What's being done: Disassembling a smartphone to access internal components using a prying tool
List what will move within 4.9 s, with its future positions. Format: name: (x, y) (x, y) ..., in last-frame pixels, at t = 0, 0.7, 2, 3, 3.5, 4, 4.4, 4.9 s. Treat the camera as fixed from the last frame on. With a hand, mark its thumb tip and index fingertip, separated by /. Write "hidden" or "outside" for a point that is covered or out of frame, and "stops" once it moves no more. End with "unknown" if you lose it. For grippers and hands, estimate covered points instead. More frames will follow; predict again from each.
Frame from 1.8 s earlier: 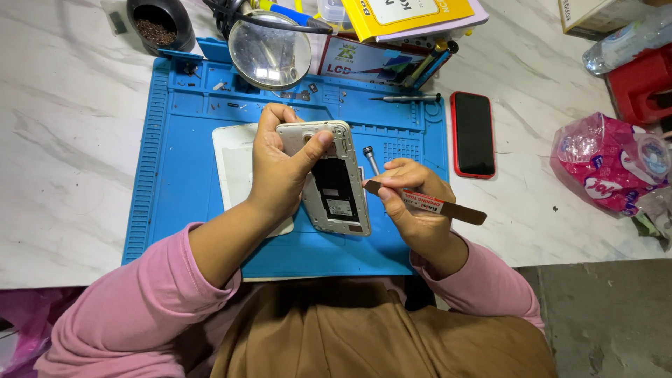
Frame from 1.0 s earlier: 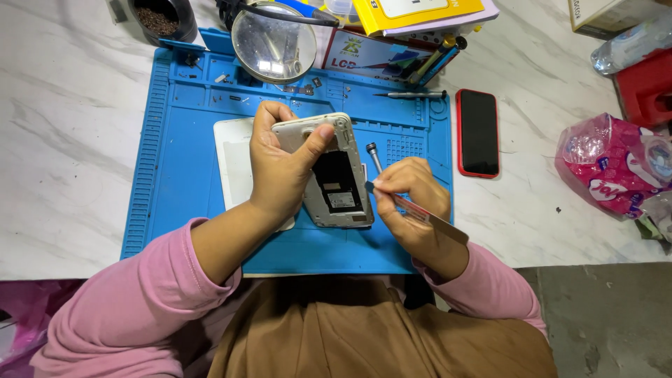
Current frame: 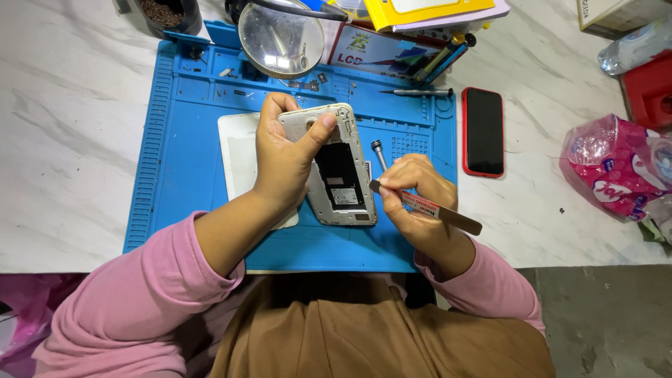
white Samsung smartphone: (334, 166) (328, 159) (323, 150) (320, 150) (319, 153) (319, 151) stops
flat metal prying tool with red label: (425, 207) (433, 197) (421, 203) (422, 194) (427, 198) (423, 191) (424, 195) (420, 199)
left hand: (337, 115)/(299, 113) (322, 103)/(288, 105) (320, 96)/(285, 99) (308, 98)/(275, 103) (306, 97)/(279, 102) (306, 95)/(278, 101) (304, 93)/(276, 102) (302, 90)/(274, 101)

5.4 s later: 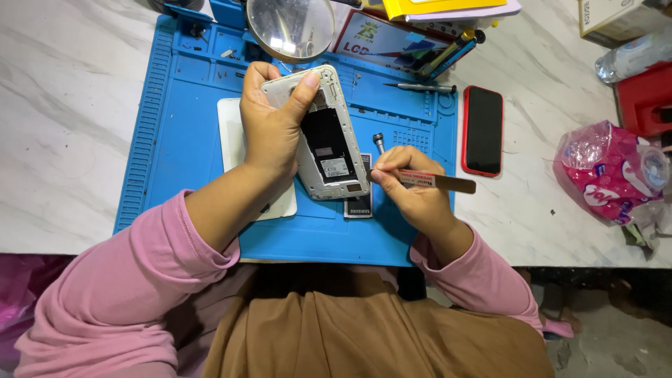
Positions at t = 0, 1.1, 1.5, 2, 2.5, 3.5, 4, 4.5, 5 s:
white Samsung smartphone: (322, 135) (330, 130) (347, 141) (352, 144) (352, 147) (361, 166) (353, 156) (358, 162) (356, 162)
flat metal prying tool with red label: (423, 180) (412, 170) (406, 169) (413, 160) (413, 159) (439, 183) (451, 196) (449, 208) (447, 209)
left hand: (313, 78)/(279, 86) (327, 98)/(309, 77) (343, 114)/(353, 71) (340, 158)/(359, 56) (344, 164)/(358, 58) (377, 181)/(352, 114) (382, 160)/(349, 100) (387, 171)/(354, 114) (383, 168)/(347, 117)
right hand: (374, 173)/(383, 174) (368, 170)/(379, 160) (371, 168)/(371, 159) (377, 160)/(374, 156) (375, 159)/(371, 155) (386, 174)/(387, 169) (405, 180)/(413, 170) (400, 187)/(413, 186) (399, 183)/(408, 186)

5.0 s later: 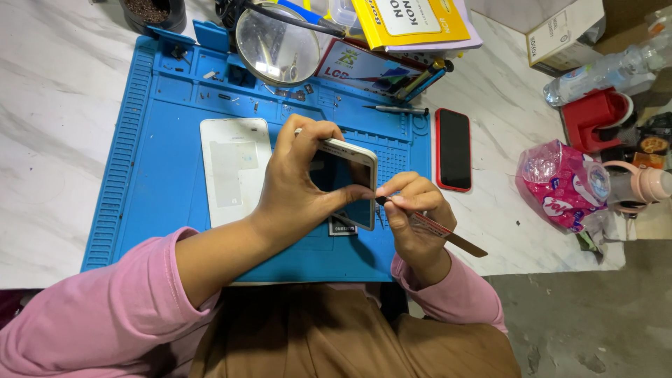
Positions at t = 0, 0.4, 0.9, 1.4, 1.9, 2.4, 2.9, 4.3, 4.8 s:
white Samsung smartphone: (346, 183) (335, 169) (344, 175) (345, 175) (350, 191) (356, 198) (351, 196) (347, 187) (350, 191)
flat metal prying tool with red label: (432, 226) (419, 224) (432, 202) (426, 202) (430, 211) (425, 196) (410, 203) (428, 198) (423, 209)
left hand: (372, 188)/(338, 141) (365, 168)/(316, 124) (360, 162)/(346, 145) (361, 164)/(367, 146) (350, 167)/(350, 155) (357, 178)/(359, 162) (353, 167)/(352, 157) (357, 167)/(356, 160) (354, 165)/(356, 169)
right hand: (386, 202)/(395, 204) (378, 192)/(384, 197) (387, 180)/(394, 178) (400, 183)/(411, 176) (398, 185)/(407, 184) (399, 169)/(404, 169) (384, 176)/(390, 173) (400, 180)/(402, 176) (396, 184)/(399, 184)

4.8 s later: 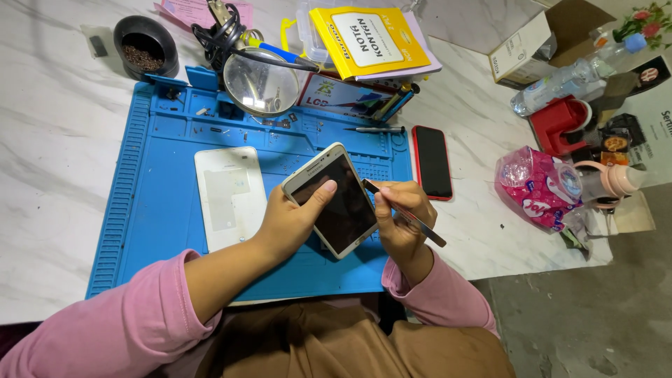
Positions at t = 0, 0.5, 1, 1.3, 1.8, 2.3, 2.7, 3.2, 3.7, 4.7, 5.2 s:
white Samsung smartphone: (336, 202) (333, 203) (334, 205) (336, 208) (338, 211) (342, 218) (337, 229) (336, 229) (327, 226) (291, 195) (318, 214)
flat metal prying tool with red label: (404, 213) (405, 217) (384, 229) (389, 220) (407, 215) (405, 220) (410, 210) (400, 207) (401, 182) (405, 166) (407, 160)
Samsung phone battery: hidden hidden hidden hidden hidden hidden hidden hidden hidden (333, 226) (375, 189)
left hand: (337, 178)/(340, 182) (340, 182)/(340, 186) (337, 191)/(336, 197) (342, 201)/(333, 212) (344, 191)/(334, 209) (350, 195)/(341, 212) (348, 195)/(342, 188) (342, 192)/(342, 198) (339, 190)/(328, 176) (277, 121)/(285, 146) (303, 151)/(303, 166)
right hand: (378, 193)/(381, 193) (381, 199)/(384, 198) (366, 206)/(365, 205) (365, 195)/(366, 194) (381, 194)/(386, 194) (379, 196)/(384, 199) (385, 194)/(389, 189) (382, 199)/(382, 196) (369, 180)/(373, 178) (320, 256)/(326, 199) (385, 156)/(389, 158)

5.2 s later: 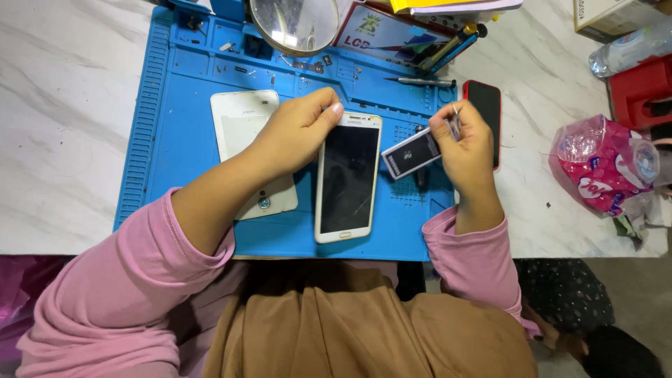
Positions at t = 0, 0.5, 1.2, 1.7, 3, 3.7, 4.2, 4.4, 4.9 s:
white Samsung smartphone: (348, 177) (345, 190) (341, 191) (341, 189) (348, 191) (344, 191) (348, 192) (354, 184) (363, 172)
flat metal prying tool with red label: (455, 123) (434, 108) (369, 120) (386, 114) (356, 132) (367, 90) (387, 112) (417, 110) (453, 118)
Samsung phone battery: (413, 153) (408, 149) (417, 138) stops
left hand: (337, 103)/(335, 121) (325, 138)/(322, 132) (319, 150)/(316, 132) (320, 149)/(317, 132) (323, 149)/(318, 136) (323, 149)/(308, 139) (330, 153)/(325, 134) (344, 136)/(337, 127) (362, 154)/(372, 132)
right hand: (430, 116)/(433, 119) (436, 114)/(437, 126) (343, 128)/(347, 126) (357, 121)/(358, 121) (338, 124)/(345, 136) (343, 114)/(356, 102) (352, 123)/(364, 118) (378, 117)/(393, 115) (416, 113)/(432, 117)

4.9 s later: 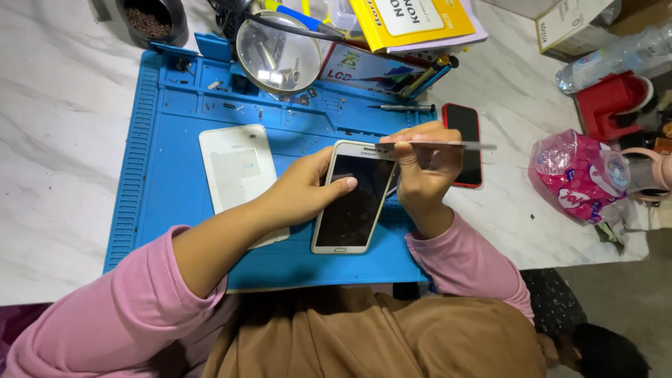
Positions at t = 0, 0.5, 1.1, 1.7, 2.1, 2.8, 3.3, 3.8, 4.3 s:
white Samsung smartphone: (354, 197) (356, 200) (351, 201) (353, 208) (355, 209) (361, 216) (359, 214) stops
flat metal prying tool with red label: (436, 145) (448, 152) (415, 198) (386, 212) (423, 187) (417, 130) (430, 195) (421, 202) (390, 204)
left hand: (352, 181)/(360, 158) (353, 186)/(362, 162) (353, 186)/(361, 163) (358, 189)/(363, 163) (359, 193)/(364, 166) (362, 201)/(367, 180) (360, 199)/(367, 177) (359, 197)/(366, 171) (359, 199)/(365, 171)
right hand: (400, 142)/(416, 144) (410, 150)/(430, 151) (378, 171)/(389, 180) (371, 174)/(371, 189) (386, 166)/(399, 175) (393, 139)/(406, 135) (407, 200)/(416, 172) (407, 203)/(427, 191) (366, 206)/(365, 184)

